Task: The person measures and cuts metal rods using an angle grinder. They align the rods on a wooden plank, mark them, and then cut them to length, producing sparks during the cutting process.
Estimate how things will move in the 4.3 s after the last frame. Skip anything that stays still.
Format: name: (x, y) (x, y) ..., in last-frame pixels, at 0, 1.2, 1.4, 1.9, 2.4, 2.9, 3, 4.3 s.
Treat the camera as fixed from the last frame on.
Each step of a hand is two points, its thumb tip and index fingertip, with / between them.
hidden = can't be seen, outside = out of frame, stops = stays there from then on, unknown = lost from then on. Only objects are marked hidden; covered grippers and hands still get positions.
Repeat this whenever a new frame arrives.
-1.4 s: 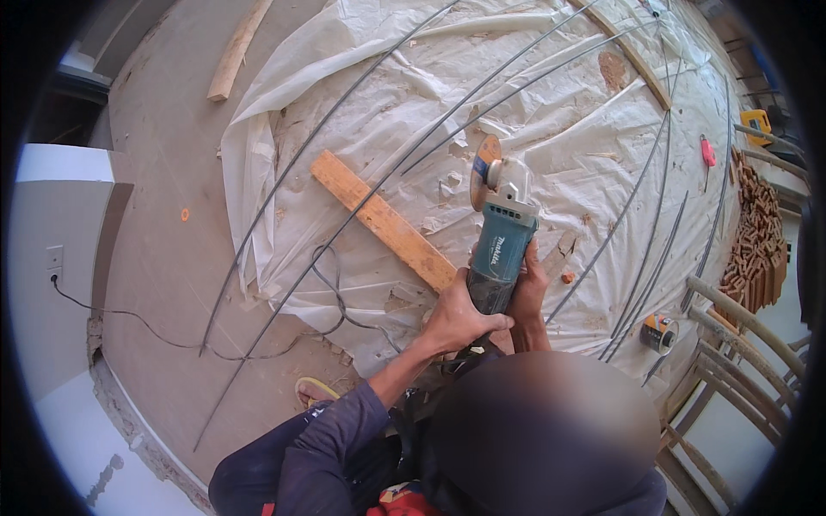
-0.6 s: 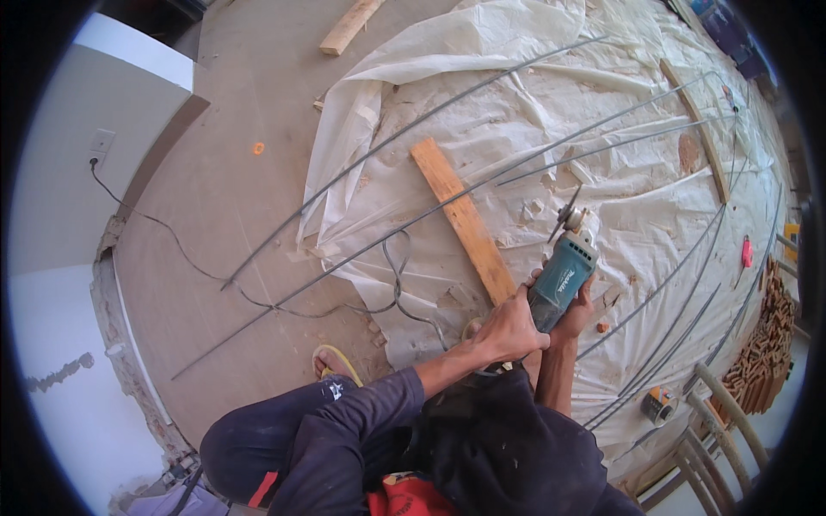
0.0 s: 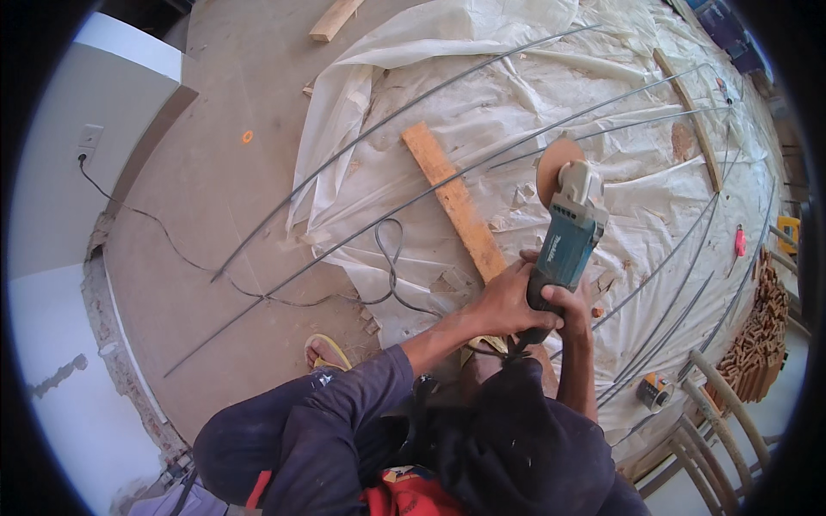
teal angle grinder: (568, 239) (394, 228) (393, 223) (405, 217) (438, 217) (601, 224) (626, 223) (594, 221)
wide orange-brown wooden plank: (471, 228) (479, 243) (498, 239) (496, 247) (492, 235) stops
left hand: (556, 319)/(552, 269) (413, 245)/(405, 228) (415, 242)/(408, 222) (428, 240)/(420, 222) (467, 250)/(454, 224) (579, 292)/(554, 221) (550, 326)/(523, 279) (563, 327)/(547, 286)
right hand: (547, 290)/(539, 249) (529, 363)/(546, 333) (557, 347)/(572, 319) (538, 356)/(557, 329) (533, 338)/(563, 305) (553, 288)/(568, 241) (582, 268)/(600, 229) (562, 265)/(576, 246)

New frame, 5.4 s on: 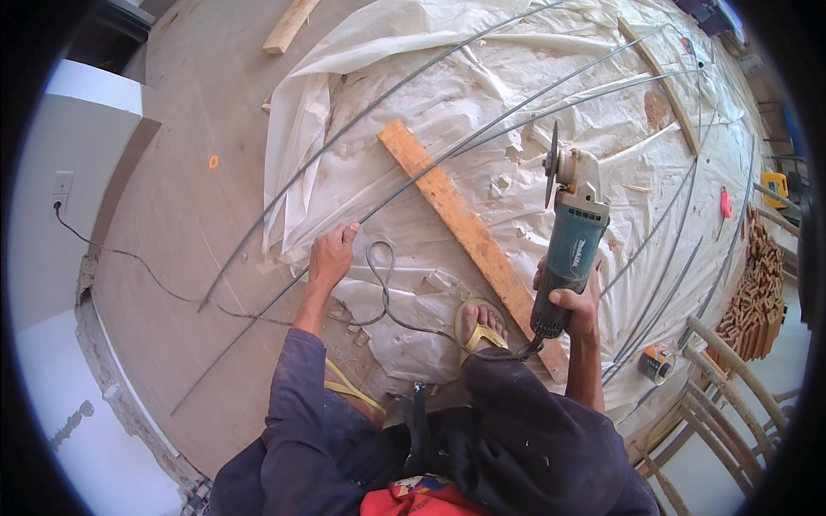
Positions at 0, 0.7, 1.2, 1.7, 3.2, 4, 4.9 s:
teal angle grinder: (574, 235) (555, 245) (562, 260) (538, 249) (473, 224) (430, 220) (435, 216)
wide orange-brown wooden plank: (470, 232) (470, 232) (480, 245) (466, 268) (390, 172) stops
long thin metal rod: (421, 173) (408, 198) (408, 198) (408, 198) (408, 198) (390, 214) (395, 209)
left hand: (356, 225)/(345, 239) (436, 239)/(412, 240) (475, 208)/(432, 207) (458, 223)/(419, 223) (494, 253)/(482, 236) (368, 220)/(361, 222) (374, 219)/(359, 233)
right hand: (555, 293)/(548, 259) (538, 301)/(529, 271) (542, 318)/(535, 283) (526, 311)/(522, 272) (478, 275)/(484, 219) (447, 267)/(454, 215) (451, 265)/(460, 218)

